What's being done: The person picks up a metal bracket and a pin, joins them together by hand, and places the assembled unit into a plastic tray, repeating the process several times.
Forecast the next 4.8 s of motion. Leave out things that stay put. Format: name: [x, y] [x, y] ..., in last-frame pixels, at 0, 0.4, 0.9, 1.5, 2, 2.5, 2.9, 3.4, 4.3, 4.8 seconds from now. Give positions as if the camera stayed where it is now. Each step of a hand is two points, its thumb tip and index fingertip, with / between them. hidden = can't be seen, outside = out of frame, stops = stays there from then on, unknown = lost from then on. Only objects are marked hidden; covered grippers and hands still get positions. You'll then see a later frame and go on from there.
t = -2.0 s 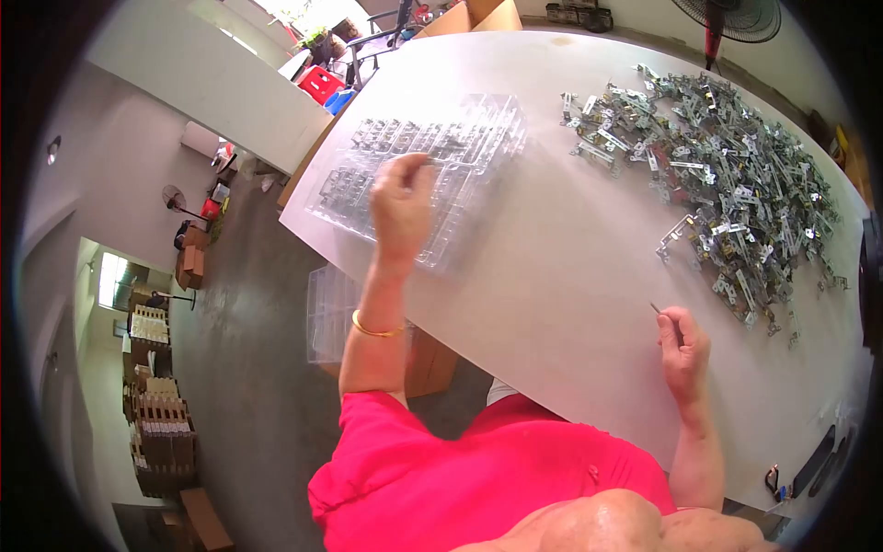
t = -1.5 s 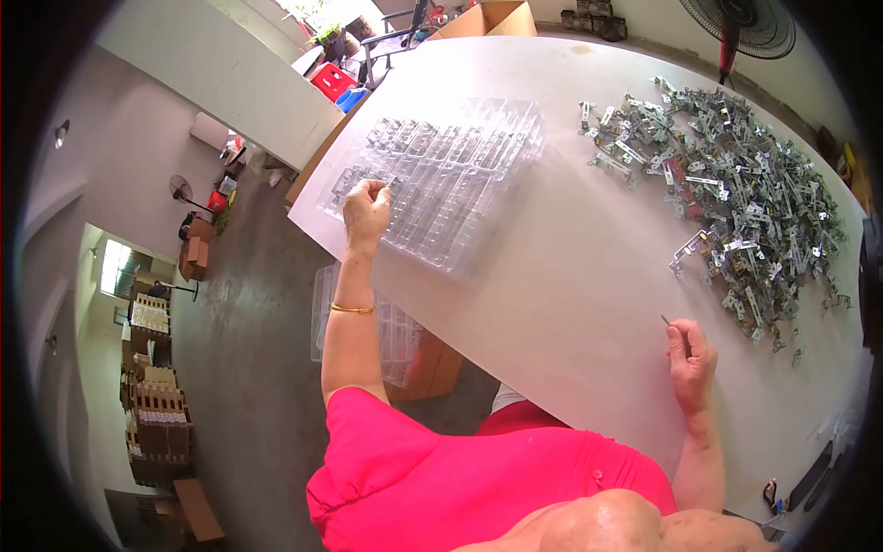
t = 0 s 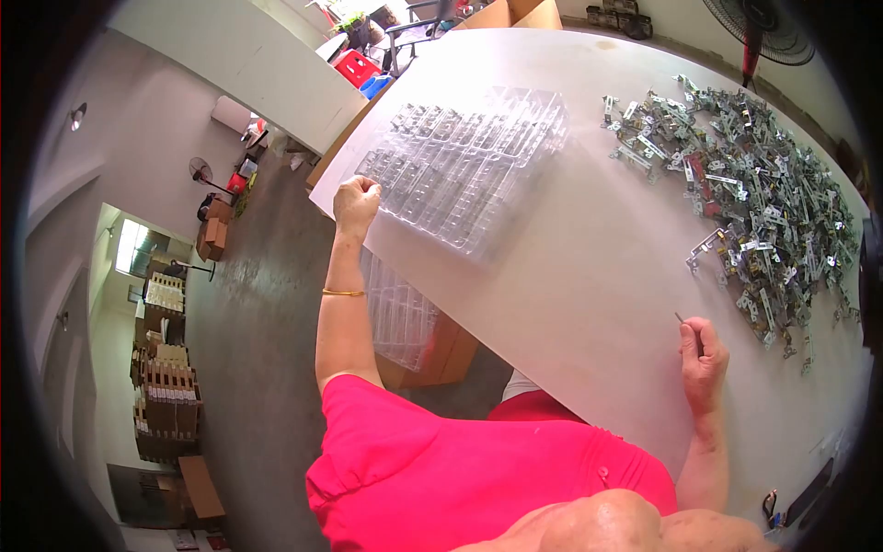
thin metal pin: [680, 319] [679, 318] [682, 319] [697, 300] [692, 253] [692, 251] [687, 251] [701, 249] [689, 253] [692, 265]
metal bracket: [633, 157] [633, 157] [635, 159] [665, 232] [672, 243] [673, 242] [675, 256] [670, 242] [673, 251] [679, 278]
left hand: [376, 186]/[376, 189] [522, 173]/[524, 172] [625, 168]/[636, 157] [667, 224]/[666, 238] [671, 238]/[671, 250] [671, 241]/[668, 249] [675, 260]/[670, 255] [666, 235]/[669, 248] [671, 252]/[666, 257] [677, 276]/[669, 280]
right hand: [684, 326]/[686, 330] [684, 329]/[686, 329] [685, 330]/[690, 329] [699, 316]/[698, 316] [695, 261]/[695, 263] [694, 264]/[695, 263] [689, 264]/[691, 258] [700, 263]/[701, 267] [701, 265]/[695, 263] [695, 270]/[686, 279]

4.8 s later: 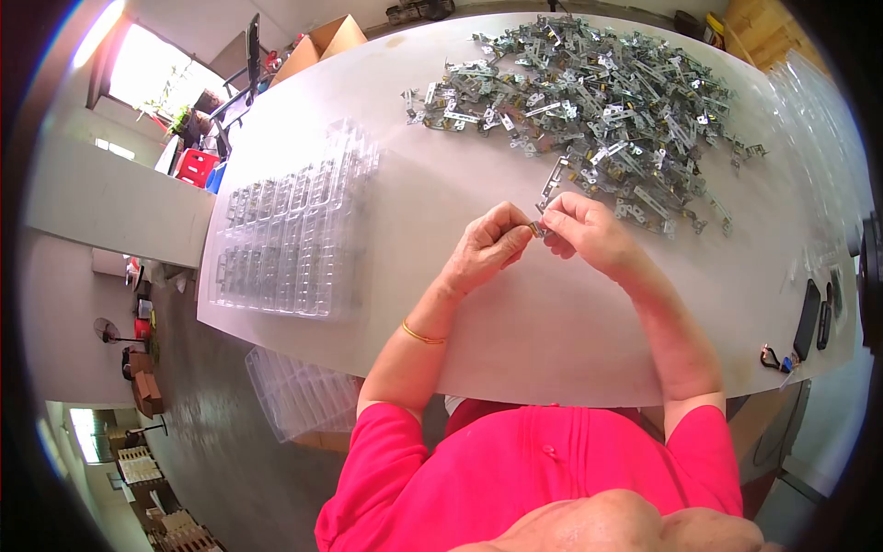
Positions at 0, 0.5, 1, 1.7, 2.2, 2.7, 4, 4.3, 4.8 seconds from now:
thin metal pin: [541, 210] [529, 213] [556, 183] [528, 206] [527, 209] [549, 187] [527, 211] [530, 205] [540, 199]
metal bracket: [534, 229] [520, 223] [518, 197] [512, 216] [530, 220] [515, 215] [533, 230] [538, 240] [529, 220]
left hand: [529, 229]/[525, 237] [519, 211]/[520, 229] [497, 202]/[518, 179] [503, 203]/[520, 220] [529, 222]/[529, 237] [517, 212]/[523, 233] [530, 236]/[527, 241] [539, 250]/[532, 246] [524, 229]/[530, 210]
right hand: [546, 213]/[542, 226] [541, 221]/[541, 221] [566, 180]/[558, 186] [539, 215]/[542, 216] [539, 220]/[541, 210] [556, 201]/[559, 200] [542, 212]/[535, 221] [538, 214]/[536, 215] [546, 207]/[545, 211]

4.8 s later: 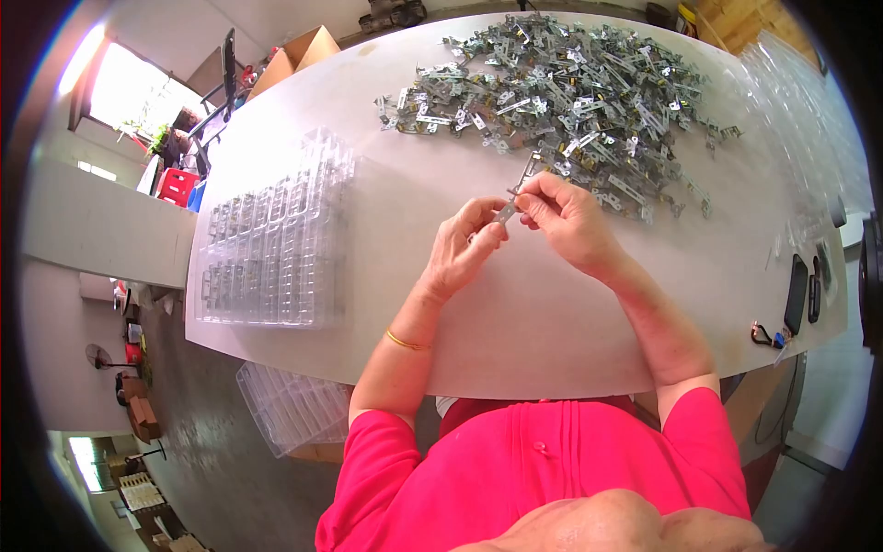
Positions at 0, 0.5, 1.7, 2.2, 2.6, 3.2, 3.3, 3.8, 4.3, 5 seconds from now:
thin metal pin: [513, 193] [509, 194] [487, 233] [488, 229] [491, 228] [497, 221] [496, 222] stops
metal bracket: [504, 215] [494, 191] [473, 200] [464, 203] [466, 202] [330, 172] [273, 175] [243, 197] [252, 195] hidden
left hand: [499, 224]/[505, 206] [495, 219]/[498, 183] [477, 210]/[475, 195] [465, 208]/[456, 206] [461, 208]/[450, 202] [333, 182]/[328, 182] [272, 184]/[270, 186] [251, 197]/[246, 202] [255, 196]/[250, 199] [377, 125]/[378, 123]
right hand: [520, 200]/[519, 205] [525, 201]/[525, 199] [500, 238]/[502, 238] [499, 237]/[501, 240] [500, 234]/[501, 238] [505, 226]/[505, 234] [504, 227]/[504, 234] stops

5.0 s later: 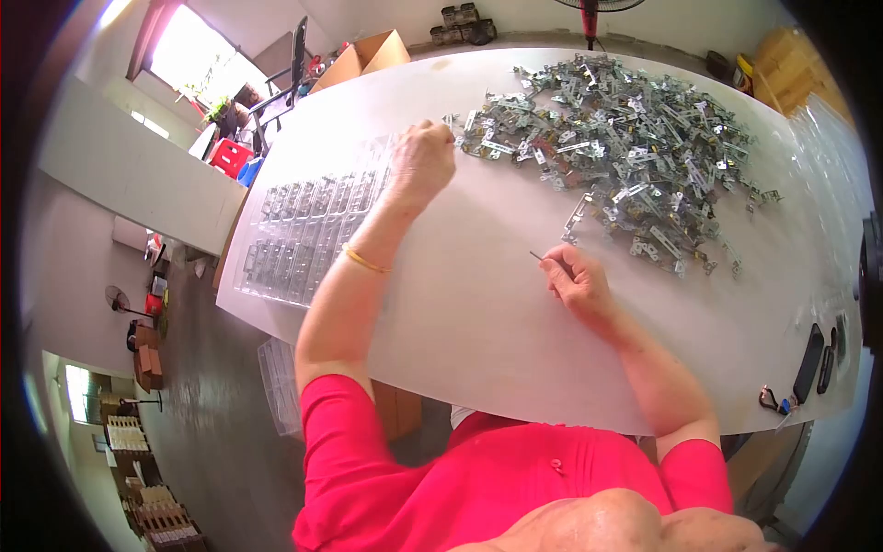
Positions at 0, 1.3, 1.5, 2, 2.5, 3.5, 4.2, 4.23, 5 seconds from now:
thin metal pin: [537, 257] [528, 272] [527, 272] [525, 271] [523, 272] [519, 289] [508, 318] stops
metal bracket: [497, 146] [531, 214] [540, 255] stops
metal bracket: hidden hidden hidden [479, 136] [487, 139] [522, 192] [509, 251] stops
bunch of metal brackets: hidden hidden hidden [499, 116] [499, 116] [499, 116] [500, 154] [501, 154] [508, 193]
left hand: [447, 144]/[448, 142] [515, 196]/[519, 184] [485, 142]/[482, 132] [474, 129]/[460, 125] [474, 138]/[468, 138] [527, 193]/[518, 181] [495, 154]/[481, 133] [496, 155]/[481, 134] [531, 147]/[516, 145]
right hand: [544, 264]/[546, 269] [539, 278]/[539, 281] [537, 279]/[538, 282] [536, 278]/[535, 279] [535, 277]/[534, 278] [532, 294]/[532, 291] [521, 322]/[523, 318] stops

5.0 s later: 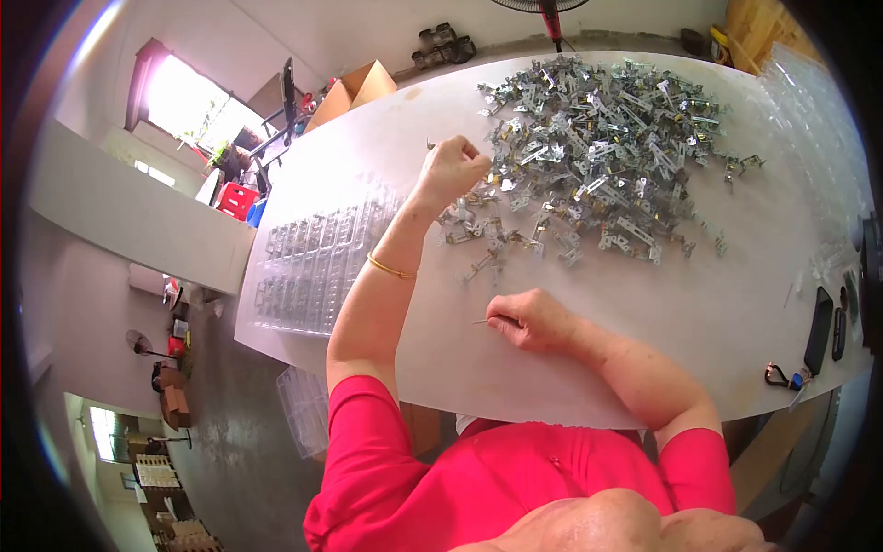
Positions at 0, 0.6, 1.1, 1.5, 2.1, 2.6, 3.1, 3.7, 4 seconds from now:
thin metal pin: [480, 323] [481, 322] [480, 317] [479, 318] [488, 308] [500, 278] [539, 210] hidden hidden
metal bracket: [432, 153] [432, 153] [428, 149] [447, 154] [430, 206] [420, 199] [507, 280] [503, 305] [525, 312]
left hand: [484, 163]/[473, 163] [426, 147]/[423, 150] [437, 159]/[425, 160] [447, 153]/[447, 155] [436, 194]/[432, 191] [433, 203]/[426, 191] [505, 255]/[501, 231] [531, 266]/[541, 258] [549, 289]/[563, 286]
right hand: [494, 325]/[497, 321] [495, 326]/[499, 321] [494, 321]/[497, 317] [495, 322]/[496, 317] [507, 307]/[502, 303] [513, 282]/[514, 277] [551, 215]/[544, 218] [631, 259]/[632, 273] [691, 457]/[736, 487]

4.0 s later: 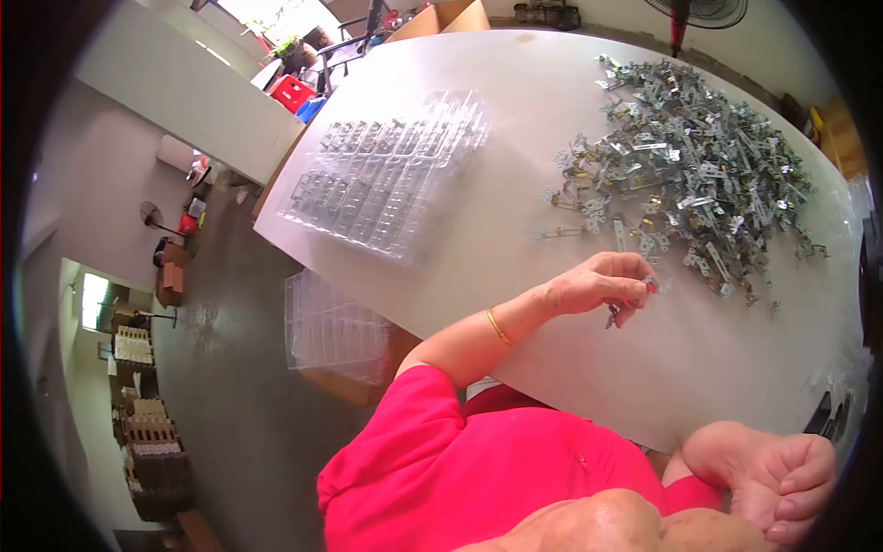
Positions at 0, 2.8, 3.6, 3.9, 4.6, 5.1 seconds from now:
thin metal pin: hidden hidden hidden hidden [707, 424] [736, 488]
metal bracket: [628, 301] hidden [618, 310] [617, 317] [609, 317] [605, 276]

